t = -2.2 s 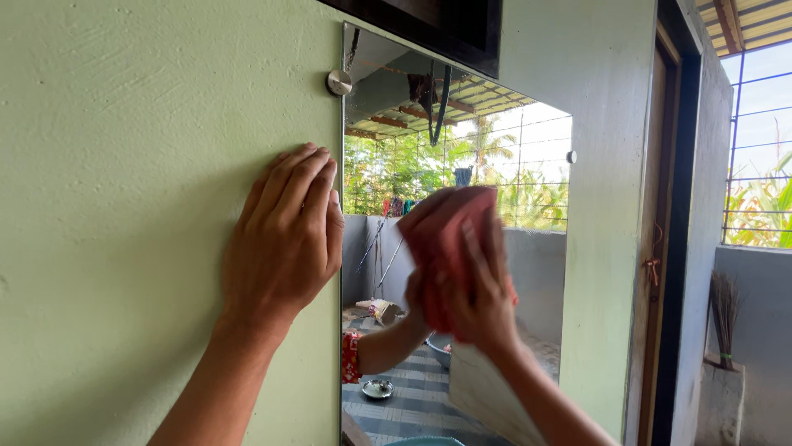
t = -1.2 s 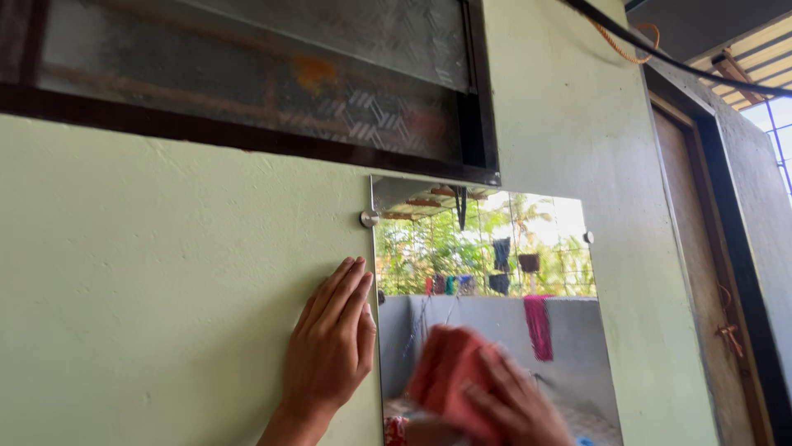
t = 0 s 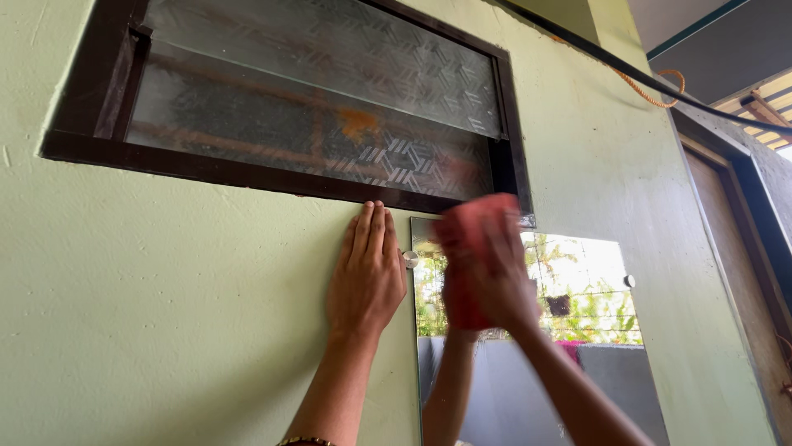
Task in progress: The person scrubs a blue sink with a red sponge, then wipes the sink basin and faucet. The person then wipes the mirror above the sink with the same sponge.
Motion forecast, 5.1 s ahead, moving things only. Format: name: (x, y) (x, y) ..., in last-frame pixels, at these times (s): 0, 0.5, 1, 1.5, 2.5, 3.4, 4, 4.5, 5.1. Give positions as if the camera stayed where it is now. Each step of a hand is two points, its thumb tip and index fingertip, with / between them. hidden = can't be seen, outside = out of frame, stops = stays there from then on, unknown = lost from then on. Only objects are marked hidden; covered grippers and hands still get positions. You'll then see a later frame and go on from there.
red sponge cloth: (488, 258) (555, 333) (560, 255) (548, 261) (484, 386) (468, 405) outside (491, 407) (522, 372)
left hand: (397, 246)/(380, 210) (391, 233)/(377, 200) (387, 234)/(372, 202) (382, 216)/(369, 193) (378, 214)/(365, 186) (390, 255)/(388, 225) (394, 258)/(391, 232) (389, 256)/(383, 233) (384, 259)/(375, 251)
right hand: (468, 265)/(489, 224) (544, 320)/(569, 292) (538, 254)/(540, 236) (518, 265)/(536, 227) (482, 407)/(487, 364) (446, 430)/(459, 378) outside (477, 437)/(483, 395) (514, 378)/(524, 335)

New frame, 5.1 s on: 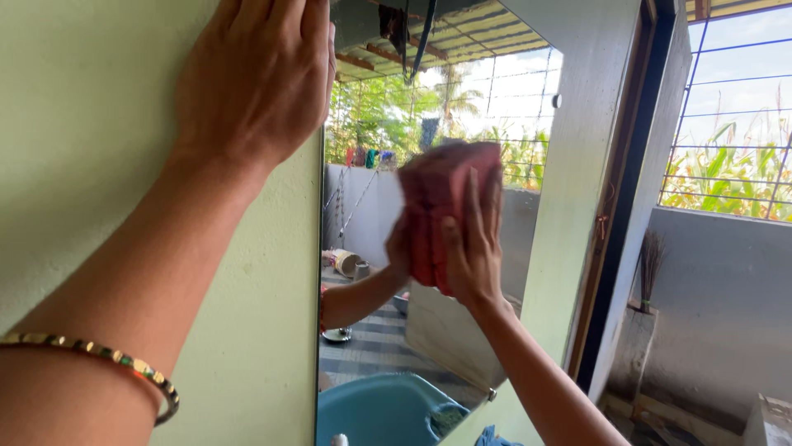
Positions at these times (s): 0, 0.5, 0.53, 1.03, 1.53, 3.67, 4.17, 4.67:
red sponge cloth: (465, 217) (541, 185) (540, 201) (413, 303) (533, 193) (396, 411) outside (423, 186)
left hand: (323, 24)/(307, 7) (332, 34)/outside (332, 34)/outside (319, 31)/outside (324, 36)/outside unknown
right hand: (456, 223)/(476, 179) (547, 152)/(568, 138) (546, 168)/(568, 153) (406, 303)/(437, 260) (539, 174)/(563, 158) (375, 411)/(431, 382) outside/(402, 418) (398, 190)/(440, 143)

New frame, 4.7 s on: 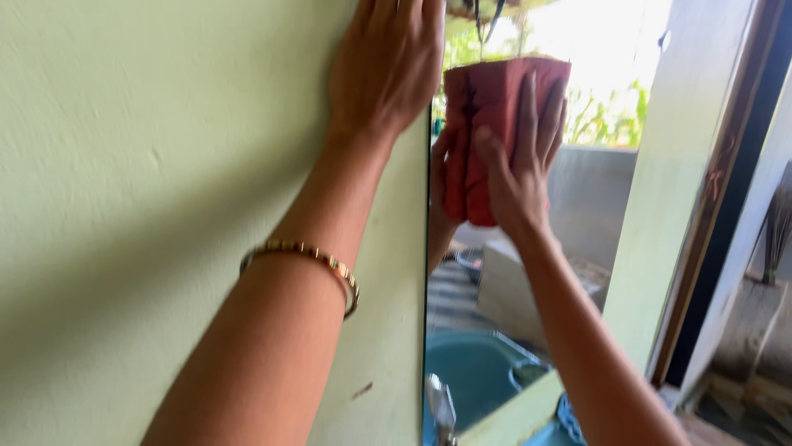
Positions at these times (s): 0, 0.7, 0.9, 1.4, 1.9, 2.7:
red sponge cloth: (514, 139) (577, 75) (505, 148) (533, 41) (644, 72) (667, 71)
left hand: (432, 14)/outside (464, 6)/outside (469, 13)/outside (462, 24)/outside (463, 22)/outside (457, 4)/outside
right hand: (490, 144)/(531, 97) (539, 93)/(583, 24) (486, 181)/(508, 110) (497, 37)/outside (636, 26)/(691, 9) (626, 66)/(665, 49)

